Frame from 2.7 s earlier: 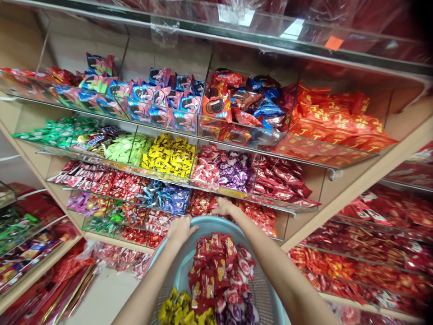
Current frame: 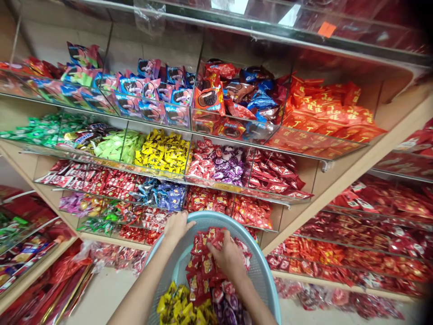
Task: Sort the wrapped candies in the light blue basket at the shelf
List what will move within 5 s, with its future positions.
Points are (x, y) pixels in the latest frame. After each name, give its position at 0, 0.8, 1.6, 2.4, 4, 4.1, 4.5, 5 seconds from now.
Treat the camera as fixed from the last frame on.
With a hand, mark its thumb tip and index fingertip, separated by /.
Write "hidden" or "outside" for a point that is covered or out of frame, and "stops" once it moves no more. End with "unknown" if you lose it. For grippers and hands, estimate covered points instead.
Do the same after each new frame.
light blue plastic basket: (212, 276) (212, 278) (213, 275) (205, 263) (207, 265) (207, 265) (207, 267) (210, 267)
right hand: (211, 244)/(221, 236) (203, 277)/(208, 259) (201, 253)/(205, 237) (198, 213)/(193, 200) unknown

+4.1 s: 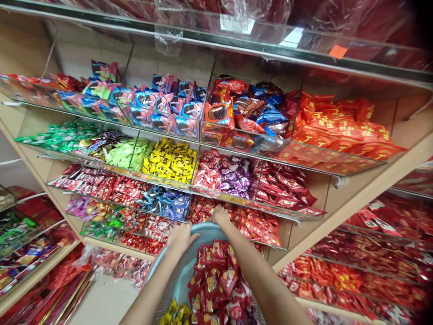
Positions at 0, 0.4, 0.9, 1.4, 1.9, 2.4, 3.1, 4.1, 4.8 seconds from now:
handful of dark red wrapped candies: hidden hidden hidden (228, 233) (226, 257) (233, 252) hidden hidden hidden

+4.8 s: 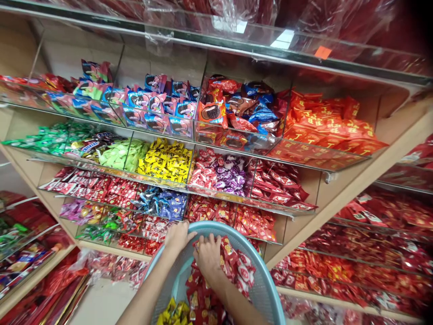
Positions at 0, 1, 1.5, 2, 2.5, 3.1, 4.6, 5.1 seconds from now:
handful of dark red wrapped candies: hidden hidden hidden hidden hidden hidden (214, 223) (209, 244)
right hand: (197, 249)/(200, 241) (192, 246)/(202, 238) (194, 247)/(201, 239) (195, 247)/(199, 244) (193, 255)/(196, 245) (193, 256)/(195, 250) (215, 229)/(218, 219) (210, 245)/(214, 239)

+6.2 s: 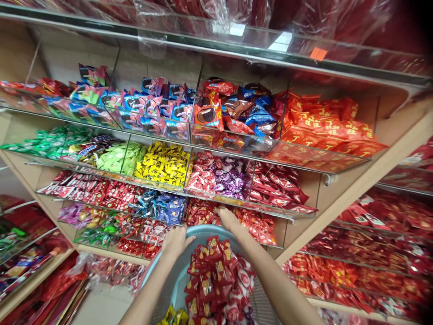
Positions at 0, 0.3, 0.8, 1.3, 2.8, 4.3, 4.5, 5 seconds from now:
light blue plastic basket: (211, 283) (211, 283) (212, 286) (212, 296) (211, 297) (211, 291) stops
handful of dark red wrapped candies: hidden hidden hidden hidden hidden (212, 215) (214, 229) (233, 259)
right hand: (222, 217)/(217, 217) (221, 218)/(216, 219) (226, 213)/(221, 214) (226, 253)/(226, 257) (202, 295)/(199, 276) (210, 218)/(213, 209) (213, 234)/(216, 223) (231, 261)/(234, 252)

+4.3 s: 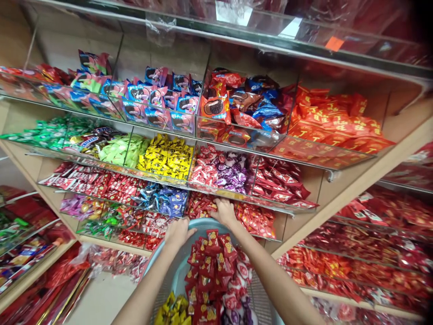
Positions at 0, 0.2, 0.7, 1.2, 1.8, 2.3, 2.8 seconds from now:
handful of dark red wrapped candies: (213, 209) (216, 222) (234, 250) (225, 241) hidden hidden hidden
left hand: (195, 228)/(186, 225) (196, 228)/(187, 225) (196, 227)/(187, 225) (196, 227)/(186, 226) (195, 228)/(186, 225) (188, 233)/(184, 227) (154, 271)/(152, 256)
right hand: (212, 212)/(214, 203) (214, 227)/(218, 217) (232, 253)/(235, 244) (225, 242)/(230, 235) (256, 256)/(263, 249) (258, 266)/(252, 267) (257, 270)/(250, 269)

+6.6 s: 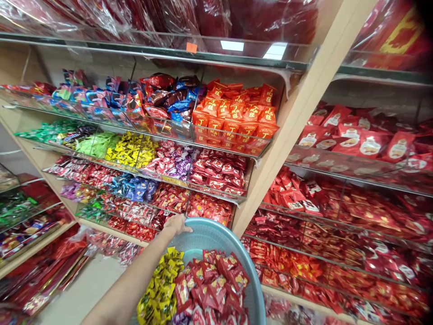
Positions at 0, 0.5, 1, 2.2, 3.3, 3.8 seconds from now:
light blue plastic basket: (202, 282) (200, 284) (199, 282) (200, 273) (203, 270) (201, 274)
handful of orange-red wrapped candies: hidden hidden hidden hidden (211, 210) (201, 231)

